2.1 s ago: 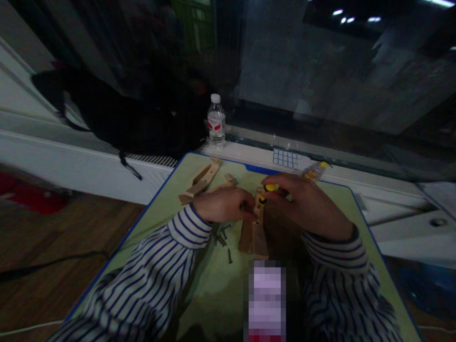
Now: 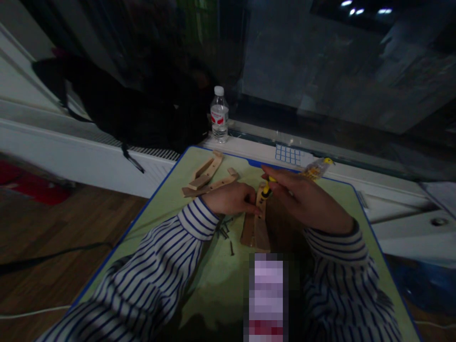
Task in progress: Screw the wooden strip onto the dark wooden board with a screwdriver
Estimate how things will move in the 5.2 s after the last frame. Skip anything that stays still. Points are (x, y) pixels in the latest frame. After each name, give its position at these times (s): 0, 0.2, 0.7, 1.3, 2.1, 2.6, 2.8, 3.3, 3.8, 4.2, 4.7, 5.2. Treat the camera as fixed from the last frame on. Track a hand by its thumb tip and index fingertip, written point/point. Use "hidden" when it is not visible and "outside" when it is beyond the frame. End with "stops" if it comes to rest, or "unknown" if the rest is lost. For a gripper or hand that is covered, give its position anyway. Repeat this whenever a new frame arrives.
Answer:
left hand: (263, 214)/(251, 211) (263, 214)/(252, 211) (270, 196)/(264, 189) (272, 195)/(267, 191) (268, 195)/(266, 193) (267, 198)/(272, 199) (270, 199)/(268, 193) (268, 198)/(269, 195) (268, 199)/(267, 196) (266, 200)/(269, 198) (267, 199)/(266, 195) (266, 200)/(268, 199)
right hand: (273, 188)/(260, 171) (267, 188)/(265, 179) (267, 188)/(267, 182) (277, 185)/(259, 177) (271, 189)/(263, 172) (266, 188)/(268, 180) (268, 187)/(269, 179) (274, 186)/(265, 177) (270, 186)/(268, 177) (275, 187)/(265, 179) (269, 187)/(269, 181) (275, 188)/(263, 179)

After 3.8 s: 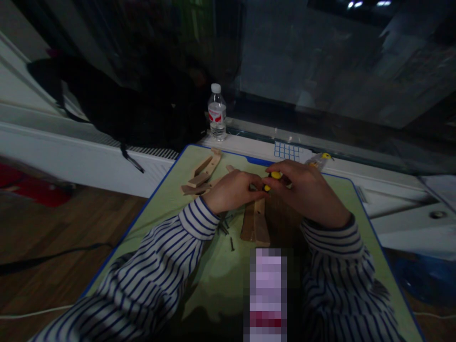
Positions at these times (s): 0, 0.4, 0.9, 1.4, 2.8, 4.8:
right hand: (267, 181)/(266, 173) (272, 182)/(263, 175) (266, 183)/(267, 177) (272, 184)/(260, 175) (267, 185)/(267, 176) (276, 186)/(263, 189)

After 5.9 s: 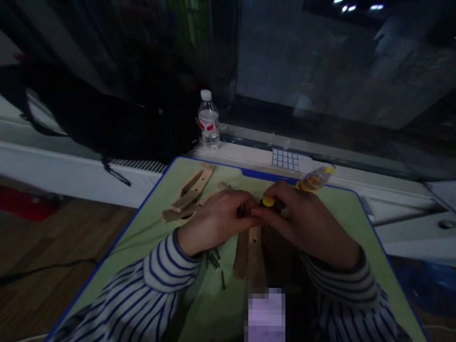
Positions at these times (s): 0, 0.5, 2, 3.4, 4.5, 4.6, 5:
left hand: (260, 218)/(254, 215) (267, 216)/(261, 212) (260, 220)/(259, 216) (262, 220)/(264, 213) (262, 221)/(264, 214) (261, 221)/(267, 213) (265, 222)/(263, 213)
right hand: (256, 212)/(264, 205) (274, 212)/(257, 196) (262, 214)/(259, 202) (274, 213)/(257, 199) (271, 213)/(261, 201) (268, 213)/(263, 201) (267, 213)/(267, 202)

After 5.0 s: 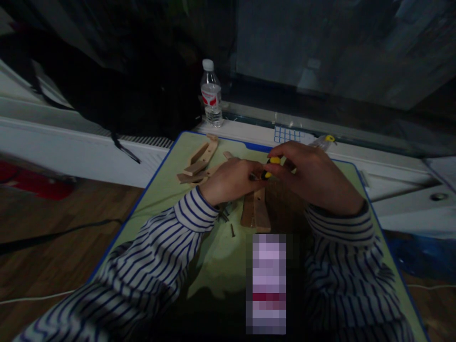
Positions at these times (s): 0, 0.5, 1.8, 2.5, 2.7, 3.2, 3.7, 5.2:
left hand: (266, 183)/(265, 177) (263, 182)/(267, 179) (265, 185)/(268, 181) (262, 183)/(269, 179) (263, 183)/(269, 181) (257, 189)/(253, 172) (263, 197)/(261, 169) (262, 199)/(249, 191)
right hand: (268, 169)/(268, 161) (271, 170)/(262, 160) (269, 169)/(268, 161) (271, 170)/(262, 161) (269, 170)/(265, 161) (270, 170)/(267, 162) (268, 170)/(269, 162) (267, 175)/(259, 166)

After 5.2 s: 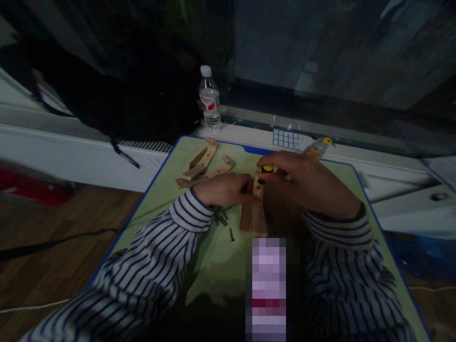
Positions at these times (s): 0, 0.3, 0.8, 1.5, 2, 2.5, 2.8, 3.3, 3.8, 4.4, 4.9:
left hand: (261, 202)/(248, 195) (262, 202)/(247, 200) (262, 203)/(249, 194) (266, 194)/(257, 183) (265, 184)/(258, 183) (263, 185)/(263, 185) (264, 185)/(260, 181) (263, 185)/(266, 184) (265, 185)/(260, 182) (262, 184)/(268, 183) (264, 186)/(261, 183)
right hand: (266, 178)/(258, 170) (262, 177)/(263, 169) (265, 177)/(253, 163) (267, 175)/(259, 165) (274, 172)/(259, 156) (267, 171)/(266, 161) (268, 171)/(265, 158) (268, 171)/(265, 162) (269, 172)/(264, 162) (267, 173)/(263, 164) (265, 175)/(262, 163)

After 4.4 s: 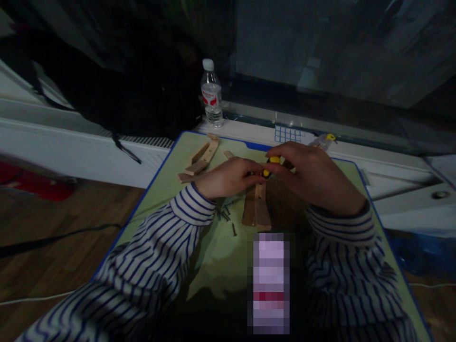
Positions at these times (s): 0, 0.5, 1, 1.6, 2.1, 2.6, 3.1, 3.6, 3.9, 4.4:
left hand: (264, 180)/(270, 179) (266, 182)/(263, 179) (264, 182)/(268, 180) (265, 181)/(261, 180) (265, 180)/(270, 178) (266, 182)/(262, 177) (264, 180)/(264, 179) (264, 182)/(270, 179) (265, 181)/(261, 179) (264, 182)/(265, 181)

